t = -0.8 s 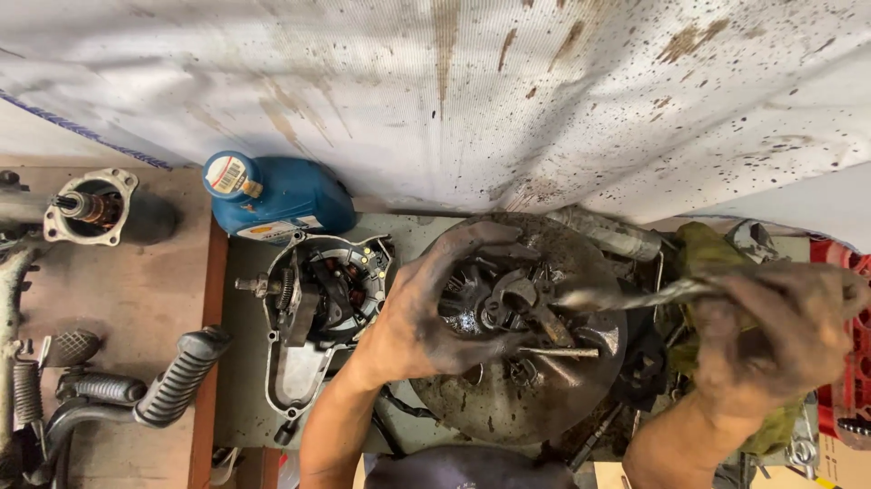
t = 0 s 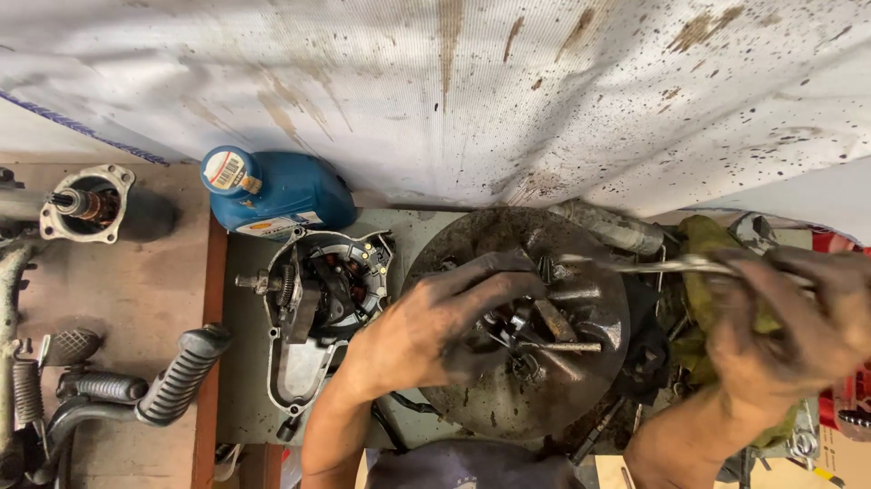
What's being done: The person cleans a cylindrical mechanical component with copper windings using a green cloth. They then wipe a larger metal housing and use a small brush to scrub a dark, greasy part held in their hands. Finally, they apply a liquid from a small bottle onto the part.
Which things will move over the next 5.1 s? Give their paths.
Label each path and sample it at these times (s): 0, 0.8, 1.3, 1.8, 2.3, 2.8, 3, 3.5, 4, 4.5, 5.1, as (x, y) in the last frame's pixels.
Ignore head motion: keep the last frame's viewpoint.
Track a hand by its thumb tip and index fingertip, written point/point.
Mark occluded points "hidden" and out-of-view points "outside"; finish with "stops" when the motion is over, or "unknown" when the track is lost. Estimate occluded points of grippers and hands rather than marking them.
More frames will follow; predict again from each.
dark greasy mechanical part: (493, 319) (481, 323) (481, 328) (483, 329) (479, 329) (464, 307) (459, 315) (439, 301) (466, 284) (453, 304) (472, 307)
metal locking pliers: (670, 268) (687, 287) (660, 275) (638, 292) (622, 296) (625, 338) (596, 325) (640, 333) (551, 338) (583, 354) (583, 354)
green cloth: (710, 251) (710, 251) (710, 251) (710, 251) (710, 251) (710, 251) (710, 251) (710, 251) (710, 251) (715, 299) (833, 349)
left hand: (498, 360)/(539, 280) (510, 365)/(529, 275) (491, 382)/(530, 278) (500, 378)/(512, 270) (496, 381)/(497, 268) (513, 330)/(506, 264) (502, 302)/(483, 270) (495, 293)/(458, 250) (514, 294)/(490, 226) (474, 326)/(476, 297) (480, 333)/(496, 308)
right hand: (717, 287)/(734, 264) (734, 293)/(747, 273) (696, 289)/(709, 267) (682, 296)/(695, 268) (666, 300)/(680, 277) (696, 369)/(709, 312) (652, 380)/(679, 325) (686, 381)/(690, 355) (587, 359)/(593, 343) (637, 322)/(661, 321) outside

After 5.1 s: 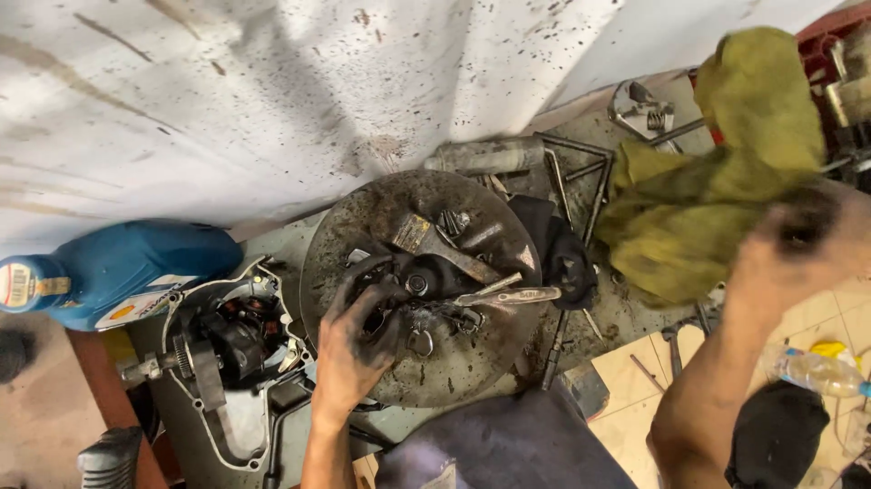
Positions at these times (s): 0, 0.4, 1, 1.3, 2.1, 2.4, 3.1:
dark greasy mechanical part: (376, 299) (374, 329) (359, 322) (383, 283) (401, 286) stops
green cloth: (721, 177) (712, 160) stops
small grimy translucent bottle: (486, 156) (486, 156) (567, 140) (544, 190) (521, 213) (521, 217) (504, 214)
left hand: (396, 319)/(397, 289) (392, 346)/(384, 295) (376, 356)/(361, 298) (405, 292)/(385, 256) (438, 310)/(419, 244) (434, 307)/(423, 241) (396, 272)/(424, 256)
right hand: (786, 220)/(800, 205) (548, 175)/(547, 138) (559, 159)/(572, 119) (563, 210)/(572, 154) (544, 224)/(537, 200) (538, 226)/(553, 188) (529, 225)/(529, 196)

